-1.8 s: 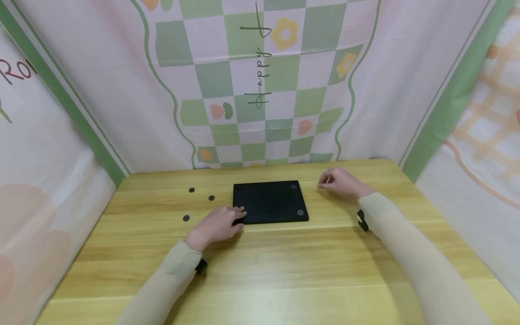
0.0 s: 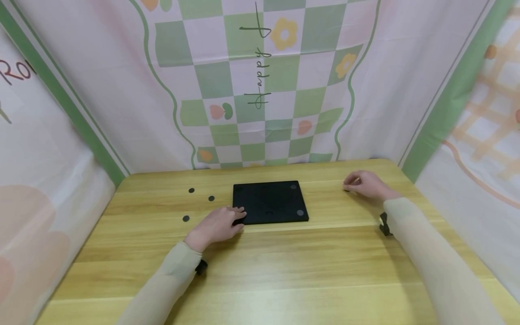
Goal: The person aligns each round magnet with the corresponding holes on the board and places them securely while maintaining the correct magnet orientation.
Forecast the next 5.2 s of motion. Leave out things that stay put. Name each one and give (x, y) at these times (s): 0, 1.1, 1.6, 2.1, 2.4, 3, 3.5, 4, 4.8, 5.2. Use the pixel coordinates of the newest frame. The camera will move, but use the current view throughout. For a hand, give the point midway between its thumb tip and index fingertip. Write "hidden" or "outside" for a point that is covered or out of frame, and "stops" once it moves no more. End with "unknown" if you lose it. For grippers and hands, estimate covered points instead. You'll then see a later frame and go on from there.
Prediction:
small round black magnet: (347, 190) (347, 188) (347, 188) (347, 188) (346, 188) (346, 187) (346, 187) (344, 187) (337, 183) (331, 182)
right hand: (354, 186) (357, 189) (358, 189) (357, 189) (357, 189) (357, 189) (356, 189) (356, 188) (349, 184) (344, 183)

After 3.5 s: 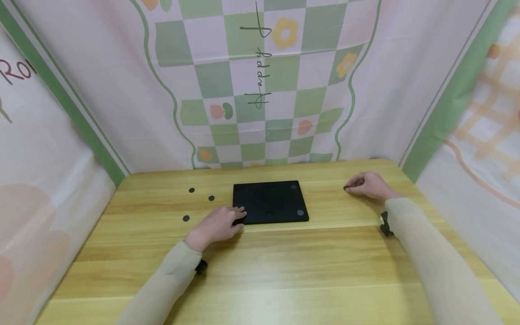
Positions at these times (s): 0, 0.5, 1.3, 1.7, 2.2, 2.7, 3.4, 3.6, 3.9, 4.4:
small round black magnet: (346, 187) (345, 187) (338, 183) (332, 182) (323, 180) (313, 180) (300, 181) (298, 182) (294, 182) (289, 182)
right hand: (357, 189) (356, 188) (349, 184) (344, 183) (334, 181) (324, 181) (311, 182) (308, 181) (305, 182) (300, 182)

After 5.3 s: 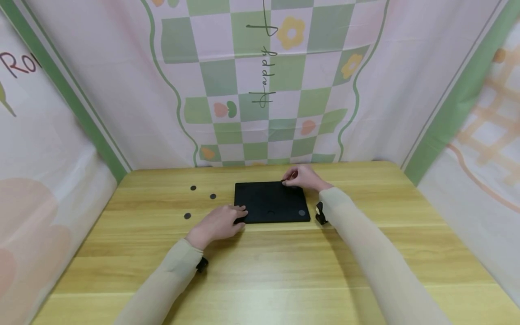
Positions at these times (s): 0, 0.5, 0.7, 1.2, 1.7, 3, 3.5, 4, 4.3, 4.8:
small round black magnet: (284, 181) (279, 182) (277, 182) (275, 183) (271, 184) (267, 185) stops
right hand: (294, 182) (289, 182) (288, 183) (285, 184) (282, 184) (279, 187) (278, 187) (279, 186) stops

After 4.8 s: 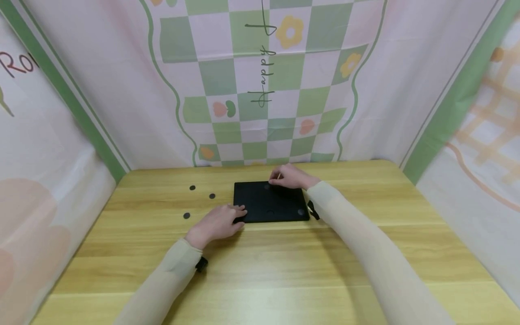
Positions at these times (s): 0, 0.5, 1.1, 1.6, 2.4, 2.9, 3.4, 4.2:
right hand: (280, 183) (285, 184) (291, 189) (295, 193) (301, 205) (303, 211) (304, 214) (301, 215)

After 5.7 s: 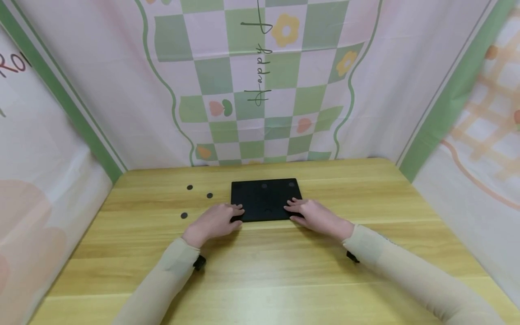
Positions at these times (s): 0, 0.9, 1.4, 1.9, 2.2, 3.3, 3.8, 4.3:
left hand: (254, 217) (243, 212) (234, 209) (223, 207) (218, 207) (200, 207) (197, 211) (196, 214)

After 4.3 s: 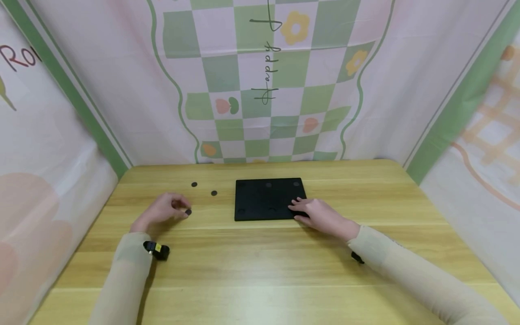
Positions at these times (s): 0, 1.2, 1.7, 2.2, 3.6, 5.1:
small round black magnet: (188, 211) (188, 212) (189, 212) (189, 213) (201, 208) (227, 204)
left hand: (200, 212) (200, 213) (200, 213) (201, 214) (213, 210) (238, 205)

